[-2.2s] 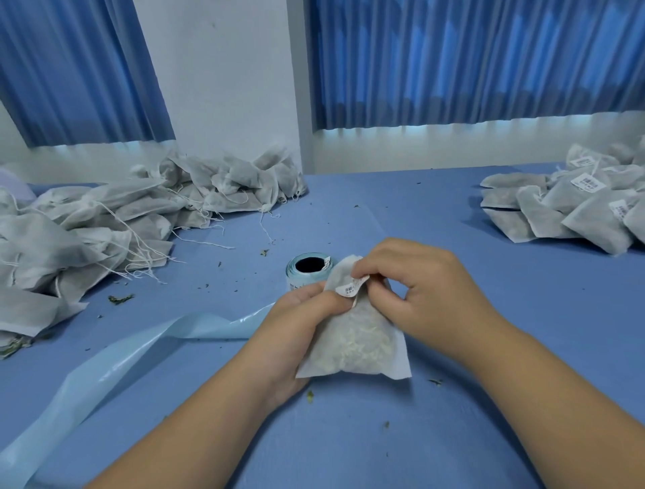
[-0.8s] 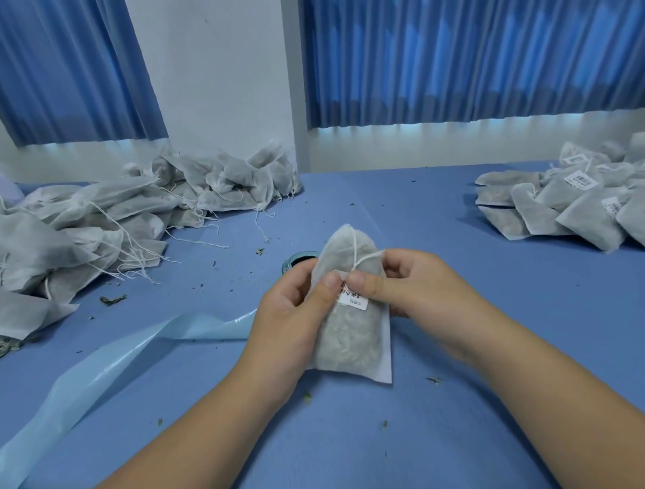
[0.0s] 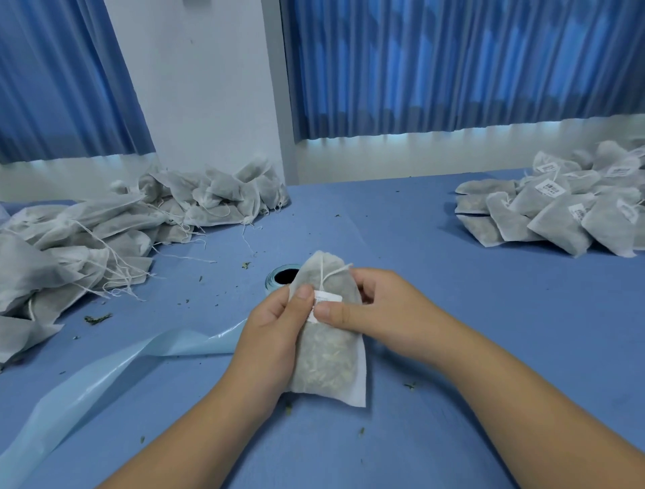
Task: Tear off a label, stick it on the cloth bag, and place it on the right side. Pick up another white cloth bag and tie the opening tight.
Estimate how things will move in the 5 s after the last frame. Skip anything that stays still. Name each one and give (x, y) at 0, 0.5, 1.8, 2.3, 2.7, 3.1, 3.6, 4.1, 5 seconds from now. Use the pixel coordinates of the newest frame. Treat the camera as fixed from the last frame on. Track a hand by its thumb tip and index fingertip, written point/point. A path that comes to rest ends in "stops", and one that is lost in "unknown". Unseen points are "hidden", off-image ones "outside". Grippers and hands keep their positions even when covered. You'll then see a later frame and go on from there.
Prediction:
white cloth drawstring bag: (328, 338) (380, 280) hidden hidden hidden hidden hidden hidden hidden
small white printed label: (324, 305) (375, 250) hidden hidden hidden hidden hidden hidden hidden
label roll with blue backing strip: (284, 279) (284, 279) hidden (283, 286) (273, 277) (270, 276) (274, 275) (274, 274) (279, 271)
white cloth drawstring bag: (28, 267) (28, 267) (28, 267) (28, 267) (28, 267) (28, 267) (66, 261) (59, 264) (367, 249)
left hand: (312, 288)/(331, 302) (369, 248)/(379, 254) (351, 272)/(336, 261) (204, 323)/(216, 318) (129, 318)/(138, 318) (145, 279)/(155, 272) (71, 275)/(37, 258) (43, 262)/(28, 250) (353, 256)/(364, 221)
right hand: (313, 308)/(314, 302) (388, 258)/(375, 266) (403, 261)/(387, 243) (306, 290)/(281, 275) (287, 282)/(273, 272) (278, 294)/(261, 267) (277, 291)/(264, 269) (273, 292)/(261, 270) (385, 232)/(377, 230)

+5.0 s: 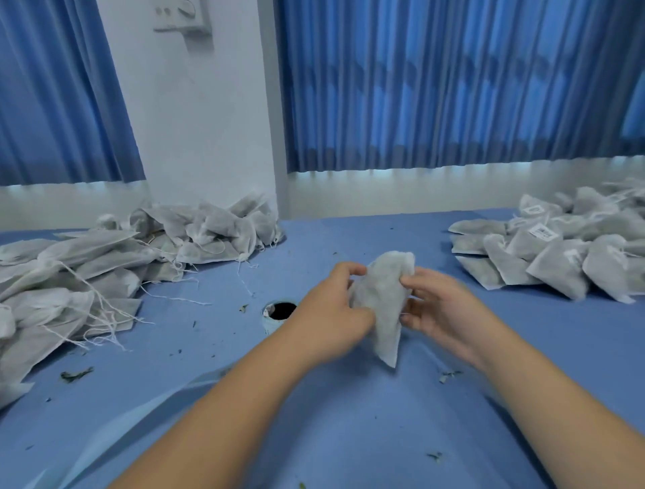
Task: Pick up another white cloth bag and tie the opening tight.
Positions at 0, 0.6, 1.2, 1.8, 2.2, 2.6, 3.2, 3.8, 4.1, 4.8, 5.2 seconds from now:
white cloth drawstring bag: (383, 302) hidden hidden (361, 361) (356, 355) (363, 365) (343, 357) (349, 363) stops
left hand: (365, 306)/(376, 270) (380, 273)/(371, 302) (392, 329)/(405, 343) (397, 323)/(405, 335) (393, 305)/(403, 313) (406, 328)/(406, 341) (378, 310)/(383, 321) (389, 330)/(395, 338) (396, 330)/(398, 338) stops
right hand: (396, 281)/(386, 277) (405, 275)/(400, 286) (409, 309)/(413, 314) (412, 290)/(414, 295) (382, 336)/(390, 351) (409, 305)/(406, 318) (386, 319)/(383, 332) (393, 327)/(393, 332) (398, 331)/(397, 334) (401, 328)/(397, 333) (402, 335)/(401, 339)

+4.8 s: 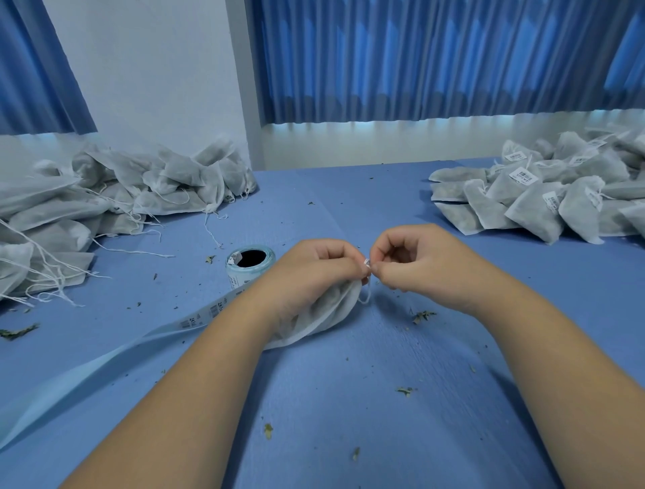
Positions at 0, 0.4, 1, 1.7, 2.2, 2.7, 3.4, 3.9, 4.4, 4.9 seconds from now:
white cloth drawstring bag: (322, 311) (323, 311) (323, 311) (338, 306) (326, 312) (326, 312) (320, 309) stops
left hand: (365, 273)/(369, 279) (367, 274)/(369, 280) (362, 266)/(364, 275) (370, 259)/(370, 261) (370, 262)/(371, 271) (364, 260)/(368, 268) (359, 252)/(364, 264) (353, 253)/(361, 266) (359, 251)/(362, 267) (360, 250)/(368, 266)
right hand: (375, 270)/(371, 275) (375, 277)/(374, 280) (370, 265)/(374, 258) (377, 268)/(368, 272) (371, 266)/(365, 261) (374, 270)/(368, 272) (369, 268)/(368, 262) (360, 271)/(363, 280) (371, 252)/(373, 255) (385, 246)/(389, 244)

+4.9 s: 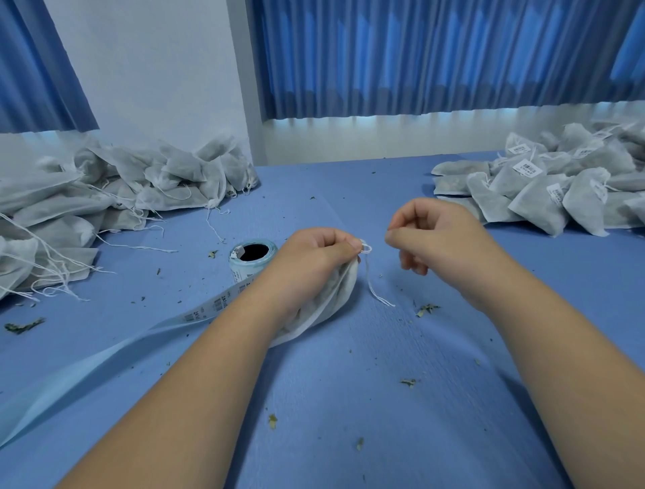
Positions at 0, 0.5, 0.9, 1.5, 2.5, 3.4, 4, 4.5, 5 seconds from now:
right hand: (388, 238)/(392, 237) (364, 252)/(376, 245) (375, 254)/(367, 250) (372, 255)/(366, 263) (368, 258)/(367, 266) (362, 256)/(366, 262) (359, 251)/(362, 262) (391, 234)/(404, 242) (377, 228)/(391, 232)

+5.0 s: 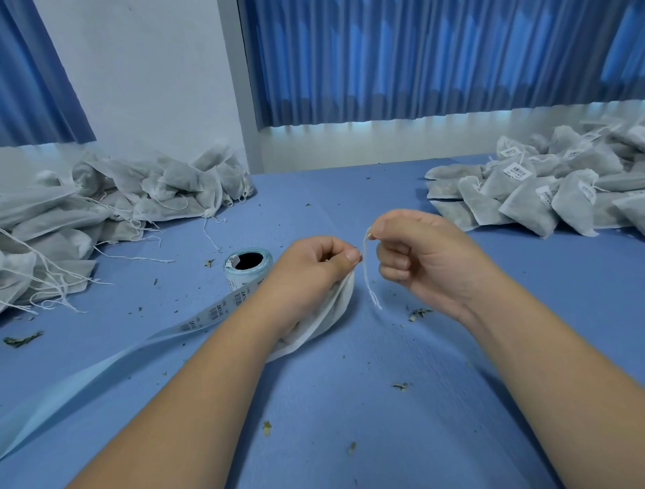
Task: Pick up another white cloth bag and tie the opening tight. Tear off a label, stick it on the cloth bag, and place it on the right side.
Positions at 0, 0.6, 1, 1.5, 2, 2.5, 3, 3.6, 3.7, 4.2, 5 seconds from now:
white cloth drawstring bag: (322, 314) (329, 317) (299, 314) (260, 310) (357, 282) (403, 321) (368, 289) (363, 290) (361, 285) (332, 282) (184, 347)
small white printed label: (190, 325) (190, 325) (190, 325) (190, 325) (190, 325) (190, 325) (190, 325) (190, 325) (190, 325) (190, 325) (205, 314)
left hand: (357, 250)/(359, 263) (354, 248)/(360, 261) (348, 246)/(355, 257) (344, 243)/(351, 251) (341, 247)/(363, 256) (405, 293)/(406, 278) (368, 254)/(365, 254) (351, 247)/(363, 259) (354, 241)/(365, 253) (336, 258)/(338, 260) (171, 304)/(183, 312)
right hand: (367, 235)/(380, 239) (370, 234)/(387, 240) (372, 253)/(402, 246) (377, 250)/(404, 249) (407, 223)/(421, 229) (426, 198)/(444, 196) (371, 242)/(364, 226) (363, 252)/(350, 231) (368, 249)/(348, 223) (375, 248)/(357, 214) (257, 293)/(240, 274)

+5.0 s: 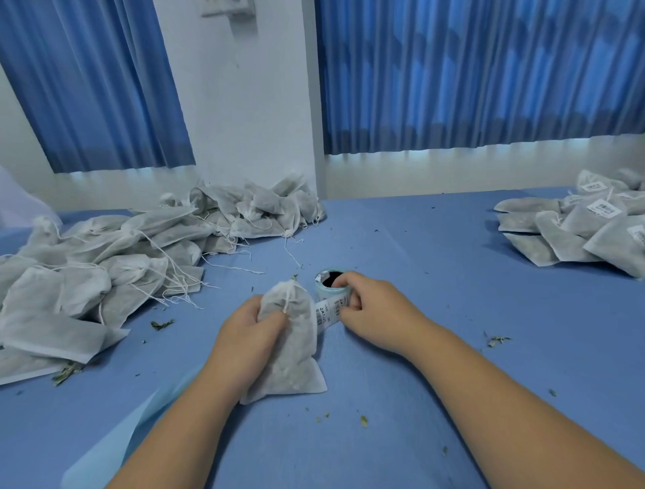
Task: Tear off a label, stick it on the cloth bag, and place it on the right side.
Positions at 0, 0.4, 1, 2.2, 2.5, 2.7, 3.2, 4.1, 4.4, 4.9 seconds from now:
label roll with blue backing strip: (333, 288) (349, 289) (348, 289) (348, 281) (347, 286) stops
white cloth drawstring bag: (287, 345) (278, 343) (274, 345) (277, 347) (273, 345) (270, 343) (280, 342) (418, 363) (420, 369) (414, 371)
small white printed label: (311, 319) (318, 315) (330, 313) (330, 332) (332, 336) (338, 334) (359, 324) (440, 281) (434, 283) (417, 308)
left hand: (279, 308)/(287, 315) (264, 306)/(274, 305) (255, 308)/(266, 309) (258, 310)/(272, 308) (250, 311)/(260, 311) (246, 309)/(256, 311) (261, 311)/(274, 302) (414, 331)/(419, 307) (418, 332)/(433, 322) (411, 331)/(427, 331)
right hand: (343, 307)/(329, 289) (360, 296)/(348, 286) (357, 301)/(352, 304) (333, 324)/(322, 315) (340, 331)/(332, 311) (352, 330)/(337, 318) (373, 325)/(343, 307) (431, 285)/(430, 273) (432, 286)/(426, 287) (428, 309)/(412, 306)

